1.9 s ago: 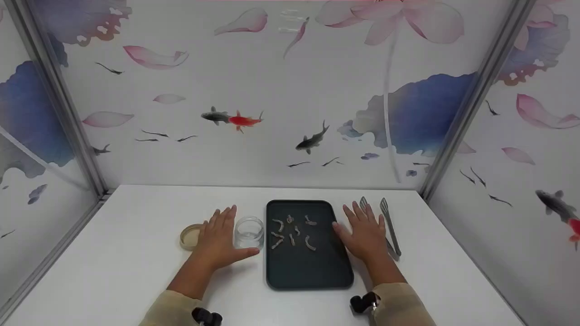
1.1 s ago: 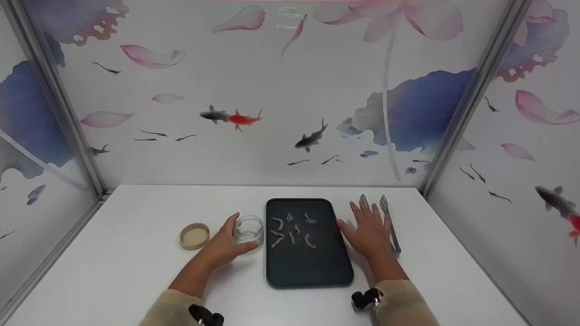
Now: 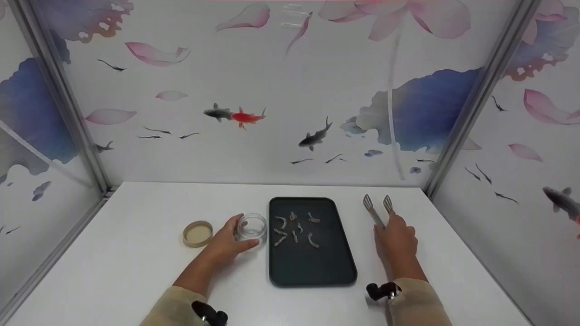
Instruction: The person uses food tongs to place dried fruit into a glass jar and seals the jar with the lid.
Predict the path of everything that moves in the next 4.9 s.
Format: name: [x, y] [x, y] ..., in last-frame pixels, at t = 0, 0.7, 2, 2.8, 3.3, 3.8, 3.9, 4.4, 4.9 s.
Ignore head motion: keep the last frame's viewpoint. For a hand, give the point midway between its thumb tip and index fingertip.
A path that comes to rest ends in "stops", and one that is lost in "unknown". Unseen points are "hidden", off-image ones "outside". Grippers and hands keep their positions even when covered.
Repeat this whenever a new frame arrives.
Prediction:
metal food tongs: [382, 217] [380, 213] [338, 222] [333, 235] [333, 235] [331, 223] [329, 220] [310, 214] [289, 213]
curved dried fruit strip: [312, 241] [312, 241] [312, 241] [310, 240] [304, 233] [302, 217] [301, 213] [283, 204] [262, 203]
right hand: [387, 220] [388, 218] [352, 226] [349, 241] [350, 241] [346, 230] [343, 227] [325, 220] [306, 218]

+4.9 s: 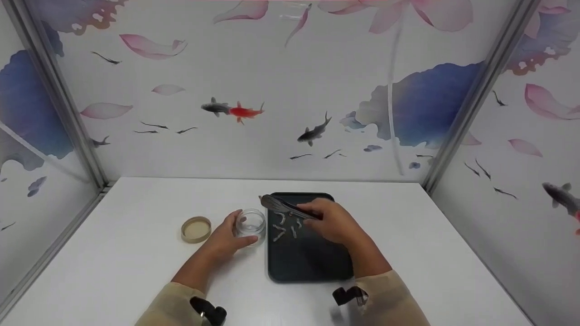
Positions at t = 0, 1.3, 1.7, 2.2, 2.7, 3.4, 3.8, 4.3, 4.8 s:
metal food tongs: [288, 208] [275, 215] [278, 212] [295, 202] [317, 195] [326, 207] [327, 212] stops
right hand: [305, 214] [292, 218] [294, 216] [310, 207] [330, 202] [340, 213] [342, 218] stops

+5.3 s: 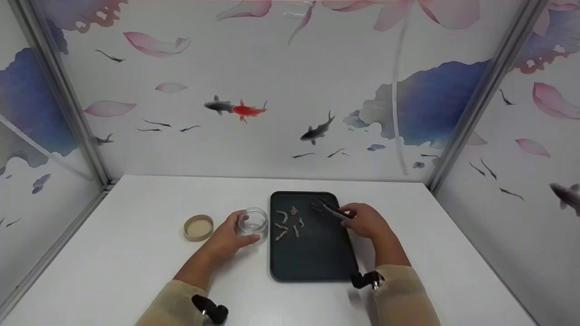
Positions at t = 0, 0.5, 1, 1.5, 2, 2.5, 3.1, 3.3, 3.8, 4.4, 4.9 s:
metal food tongs: [332, 210] [327, 202] [317, 199] [302, 201] [286, 207] [276, 212] [276, 212] [276, 213] [291, 206] [305, 204] [307, 209]
bent dried fruit strip: [316, 207] [311, 194] [298, 192] [282, 194] [265, 199] [254, 206] hidden hidden hidden hidden hidden
right hand: [345, 216] [340, 210] [330, 207] [315, 207] [301, 213] [293, 218] [292, 217] [293, 217] [306, 211] [320, 210] [324, 215]

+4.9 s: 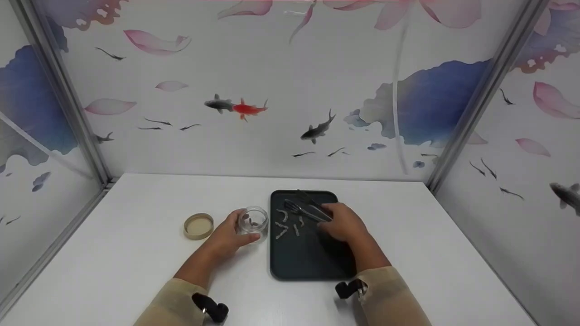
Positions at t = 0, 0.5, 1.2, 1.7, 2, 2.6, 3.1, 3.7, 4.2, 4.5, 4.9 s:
metal food tongs: [307, 207] [308, 210] [310, 211] [308, 205] [309, 202] [304, 201] [291, 204] [275, 210] [275, 212] [279, 209] [285, 207]
small curled dried fruit piece: [294, 209] [294, 209] [294, 205] [291, 198] [290, 195] [284, 193] [269, 194] [253, 204] hidden hidden hidden
right hand: [324, 214] [324, 217] [325, 218] [323, 213] [323, 210] [317, 209] [305, 210] [292, 217] [291, 217] [295, 215] [301, 212]

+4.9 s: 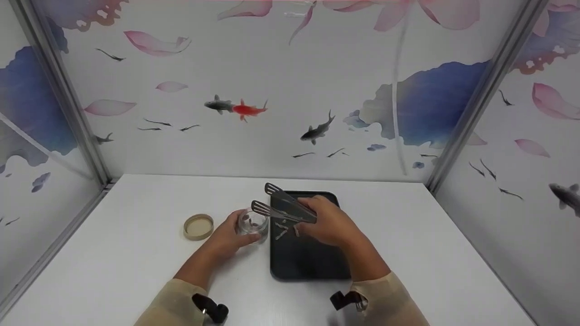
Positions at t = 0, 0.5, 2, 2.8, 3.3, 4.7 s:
metal food tongs: [285, 207] [310, 207] [319, 217] [318, 213] [314, 206] [279, 211]
short dried fruit strip: [301, 221] [301, 221] [302, 216] [300, 209] [295, 199] [255, 203]
right hand: [301, 213] [327, 213] [335, 224] [334, 218] [329, 212] [295, 217]

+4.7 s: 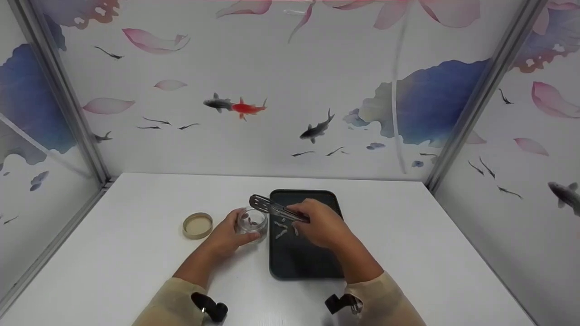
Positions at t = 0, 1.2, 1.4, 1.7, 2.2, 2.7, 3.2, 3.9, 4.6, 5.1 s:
metal food tongs: [278, 209] [275, 211] [279, 211] [287, 210] [303, 210] [310, 223] [313, 223] [313, 222] [313, 208] [307, 203]
straight dried fruit strip: [295, 230] [295, 230] [295, 230] [295, 230] [295, 230] [295, 230] [295, 227] [295, 221] [294, 205] [287, 197]
right hand: [294, 216] [290, 215] [293, 216] [299, 215] [317, 217] [326, 227] [328, 228] [330, 227] [327, 214] [322, 210]

